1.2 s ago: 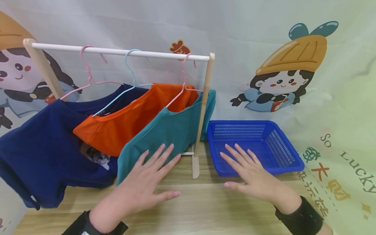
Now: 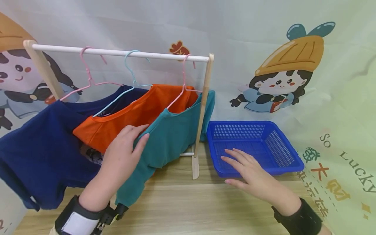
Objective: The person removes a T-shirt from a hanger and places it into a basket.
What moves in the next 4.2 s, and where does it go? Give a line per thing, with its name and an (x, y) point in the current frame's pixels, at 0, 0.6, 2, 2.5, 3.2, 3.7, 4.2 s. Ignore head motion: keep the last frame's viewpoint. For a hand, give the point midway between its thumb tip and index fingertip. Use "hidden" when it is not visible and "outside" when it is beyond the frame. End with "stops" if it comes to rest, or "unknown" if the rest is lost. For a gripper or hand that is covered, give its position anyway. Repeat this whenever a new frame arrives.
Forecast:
teal T-shirt: (168, 137) (164, 134) (150, 134) (147, 145) (142, 159) (148, 167) (156, 175)
pink hanger: (184, 95) (169, 88) (137, 89) (137, 106) (137, 125) (156, 138) (189, 155)
left hand: (147, 130) (137, 128) (104, 139) (96, 154) (87, 168) (97, 173) (125, 177)
right hand: (216, 165) (215, 166) (217, 166) (217, 166) (217, 152) (201, 138) (185, 150)

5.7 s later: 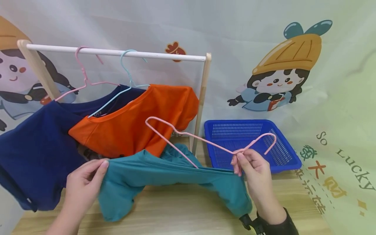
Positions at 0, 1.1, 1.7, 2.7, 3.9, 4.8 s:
teal T-shirt: (170, 174) (176, 193) (176, 192) (181, 189) (179, 190) (176, 192)
pink hanger: (220, 151) (194, 178) (185, 170) (111, 118) (166, 98) (172, 100)
left hand: (112, 159) (155, 178) (136, 173) (69, 148) (131, 110) (128, 115)
right hand: (227, 153) (197, 168) (209, 168) (223, 163) (207, 167) (178, 174)

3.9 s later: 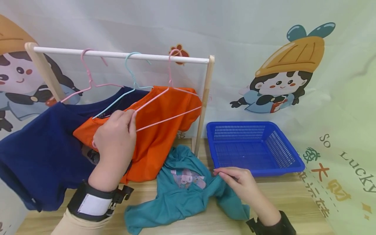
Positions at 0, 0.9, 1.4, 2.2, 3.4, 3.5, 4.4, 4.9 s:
teal T-shirt: (182, 191) (179, 194) (180, 194) (183, 193) (216, 168) (222, 166) (264, 131) (239, 151)
orange T-shirt: (150, 131) (150, 131) (150, 131) (150, 131) (143, 125) (142, 122) (136, 121) (133, 126)
light blue hanger: (134, 91) (134, 91) (134, 91) (134, 91) (127, 89) (124, 86) (98, 90) (96, 94)
left hand: (135, 112) (132, 116) (108, 116) (102, 120) (100, 121) (97, 120) (74, 131) (72, 136)
right hand: (210, 169) (181, 176) (188, 186) (194, 183) (228, 150) (235, 146) (270, 110) (242, 140)

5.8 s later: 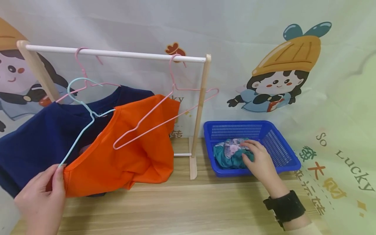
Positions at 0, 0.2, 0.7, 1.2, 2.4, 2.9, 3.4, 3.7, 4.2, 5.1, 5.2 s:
orange T-shirt: (126, 147) (125, 156) (123, 170) (123, 177) (179, 190) (179, 190) (181, 191) (182, 191) (180, 198) stops
light blue hanger: (93, 123) (94, 132) (93, 153) (103, 170) (199, 178) (209, 172) (224, 143) (210, 157) (203, 170) (187, 173) (185, 173)
left hand: (67, 162) (66, 170) (64, 188) (65, 195) (151, 177) (138, 176) (129, 174) (137, 175) (128, 165) (139, 174) (137, 173)
right hand: (233, 148) (232, 149) (229, 152) (227, 154) (203, 172) (215, 166) (230, 155) (222, 157) (211, 165) (208, 171) (211, 172)

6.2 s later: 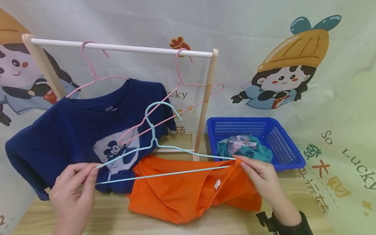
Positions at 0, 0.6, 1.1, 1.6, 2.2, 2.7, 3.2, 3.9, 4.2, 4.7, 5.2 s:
light blue hanger: (157, 157) (127, 136) (98, 121) (69, 108) (92, 108) (111, 99) (123, 89) (138, 98) stops
left hand: (100, 162) (84, 159) (63, 157) (39, 154) (49, 145) (69, 128) (83, 114) (99, 115) (92, 115) (38, 113) (37, 126)
right hand: (231, 158) (215, 168) (205, 180) (194, 189) (184, 191) (181, 193) (182, 193) (183, 193) (183, 192) (183, 192) (186, 189)

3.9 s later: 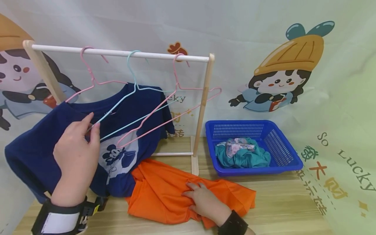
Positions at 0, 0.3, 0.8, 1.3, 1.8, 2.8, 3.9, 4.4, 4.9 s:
orange T-shirt: (181, 195) (181, 195) (181, 195) (182, 195) (183, 197) (226, 149) (251, 142) (247, 148) (247, 147)
left hand: (98, 119) (91, 119) (37, 117) (36, 130) (34, 133) (34, 132) (36, 133) (35, 133) (39, 133)
right hand: (181, 196) (181, 195) (182, 195) (185, 192) (192, 184) (249, 111) (262, 120) (254, 149) (257, 143)

